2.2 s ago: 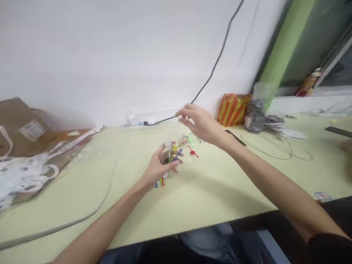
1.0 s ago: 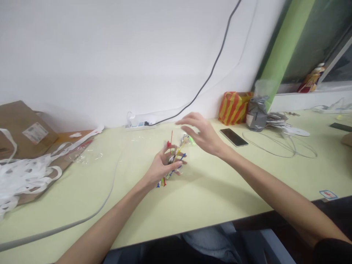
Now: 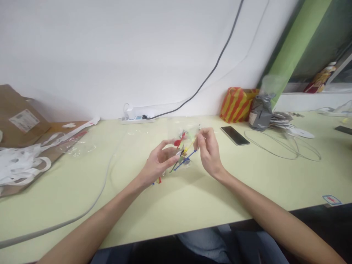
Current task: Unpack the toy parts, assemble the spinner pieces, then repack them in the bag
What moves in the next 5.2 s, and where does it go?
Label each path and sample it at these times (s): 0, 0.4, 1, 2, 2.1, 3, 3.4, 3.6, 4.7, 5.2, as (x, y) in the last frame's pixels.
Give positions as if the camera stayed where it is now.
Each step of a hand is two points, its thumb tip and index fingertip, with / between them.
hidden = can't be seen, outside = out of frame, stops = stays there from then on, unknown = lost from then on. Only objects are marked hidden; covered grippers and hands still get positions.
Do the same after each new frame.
clear plastic bag of toy parts: (181, 155) (177, 163) (183, 163) (172, 171) (173, 172) (180, 176) (164, 159) (166, 141) (165, 136) (165, 136)
assembled red spinner: (177, 143) (177, 153) (181, 155) (173, 163) (174, 163) (178, 166) (162, 149) hidden hidden hidden
green disc: hidden hidden hidden hidden hidden hidden hidden (160, 158) (160, 158) (172, 159)
left hand: (180, 157)/(179, 143) (175, 149)/(177, 142) (170, 145)/(173, 143) (173, 148)/(168, 142) (174, 149)/(169, 142) (180, 155)/(181, 154) (162, 136)/(164, 140) (170, 123)/(168, 128) (153, 146)/(159, 144) (153, 146)/(159, 144)
right hand: (200, 136)/(200, 140) (192, 139)/(188, 147) (193, 137)/(193, 143) (186, 146)/(185, 143) (183, 148)/(183, 146) (181, 151)/(183, 156) (195, 135)/(194, 141) (199, 134)/(199, 140) (170, 162)/(162, 154) (172, 156)/(172, 161)

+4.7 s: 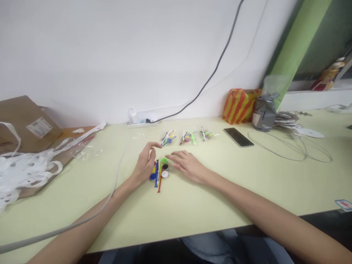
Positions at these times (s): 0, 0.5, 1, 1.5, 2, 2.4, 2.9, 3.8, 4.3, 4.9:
green disc: (164, 161) (175, 161) hidden hidden hidden hidden (184, 165) stops
green stick: hidden (161, 170) hidden hidden hidden (158, 174) (159, 162) (184, 155) (184, 162) (183, 163)
left hand: (156, 149)/(162, 147) (157, 148)/(163, 146) (156, 148)/(162, 146) (156, 148)/(162, 146) (156, 148)/(161, 146) (154, 148)/(159, 144) (151, 146)/(157, 144) (178, 150)/(172, 159) (180, 159)/(174, 166) (178, 160)/(174, 166)
right hand: (173, 165)/(166, 157) (175, 158)/(175, 163) (160, 168)/(161, 169) (162, 167)/(163, 169) (164, 166)/(162, 168) (161, 164)/(160, 166) (163, 151)/(162, 156) (187, 151)/(190, 150) (186, 159)/(190, 156) (188, 160)/(190, 161)

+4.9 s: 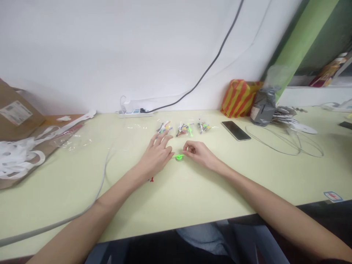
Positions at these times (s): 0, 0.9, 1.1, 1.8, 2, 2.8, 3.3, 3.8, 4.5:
green disc: (179, 158) (180, 147) stops
green stick: (179, 155) (179, 145) (179, 148) stops
black disc: (160, 159) (160, 159) (160, 159) (173, 159) stops
left hand: (173, 153)/(168, 159) (168, 144)/(170, 142) (163, 144)/(169, 137) (171, 154)/(174, 158) (156, 143)/(157, 148) (151, 148)/(153, 152) (151, 148)/(150, 151) (151, 149)/(146, 150) (150, 148)/(149, 150)
right hand: (184, 153)/(185, 154) (186, 140)/(191, 140) (189, 142)/(191, 142) (188, 147)/(185, 149) (189, 145)/(186, 147) (187, 151)/(182, 152) stops

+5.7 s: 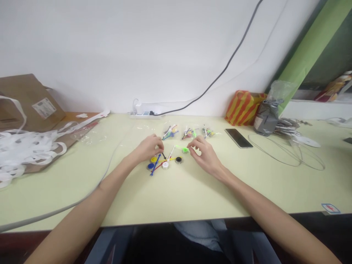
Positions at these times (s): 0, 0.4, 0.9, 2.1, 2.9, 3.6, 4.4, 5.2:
black disc: (178, 160) (178, 160) (178, 160) (178, 160) (178, 160) (178, 160) (179, 159) (184, 152)
black stick: (163, 155) (163, 150) (174, 145) (180, 155) (180, 158) (180, 158) (180, 158) (184, 151)
left hand: (164, 151)/(162, 153) (163, 145)/(162, 147) (179, 148)/(175, 147) (177, 151)/(170, 157) (176, 155)/(170, 159) (175, 155)/(169, 159) (175, 153)/(169, 159) (174, 148)/(174, 153)
right hand: (192, 149)/(188, 150) (191, 149)/(187, 151) (182, 151)/(182, 154) (187, 157)/(193, 166) (190, 162)/(194, 170) (189, 162)/(194, 170) (189, 161)/(193, 169) (193, 150)/(199, 158)

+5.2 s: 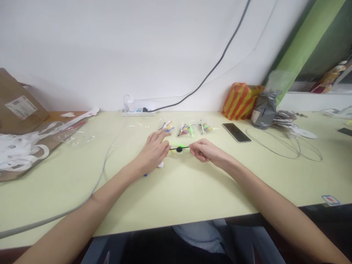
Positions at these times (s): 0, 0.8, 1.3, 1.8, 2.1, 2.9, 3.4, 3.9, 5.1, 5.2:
yellow disc: hidden (147, 159) (147, 158) (150, 148) (150, 142) (149, 141) (174, 160) stops
left hand: (169, 146)/(169, 151) (157, 145)/(151, 150) (148, 156)/(145, 156) (148, 151)/(147, 151) (150, 143)/(152, 141) (149, 139)/(151, 142) (177, 160)/(174, 161) (164, 147)/(169, 144) (151, 137)/(153, 140) (156, 137)/(158, 139)
right hand: (189, 147)/(195, 155) (190, 147)/(198, 160) (190, 141)/(196, 156) stops

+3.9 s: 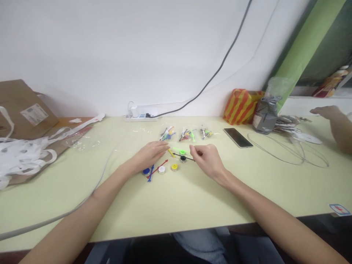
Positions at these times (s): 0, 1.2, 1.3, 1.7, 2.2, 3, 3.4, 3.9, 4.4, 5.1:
yellow disc: (174, 167) (174, 167) (174, 167) (174, 167) (174, 167) (174, 167) (175, 166) (182, 165) stops
yellow stick: (171, 153) hidden hidden (178, 157) (175, 164) (174, 165) (175, 165) (183, 164) stops
left hand: (166, 152)/(171, 149) (154, 142)/(155, 145) (158, 143)/(160, 145) (169, 154)/(170, 159) (170, 162)/(170, 167) (164, 162)/(165, 168) (163, 159)/(168, 166) (175, 161)/(177, 167) (172, 157)/(169, 159) (169, 154)/(169, 159)
right hand: (191, 147)/(200, 161) (191, 148)/(201, 161) (190, 148)/(196, 160) (182, 153)/(188, 165) (180, 165)/(189, 172) (181, 170)/(188, 174) (179, 169)/(192, 173) (187, 166)/(199, 170) (189, 157)/(204, 164) (192, 150)/(200, 158)

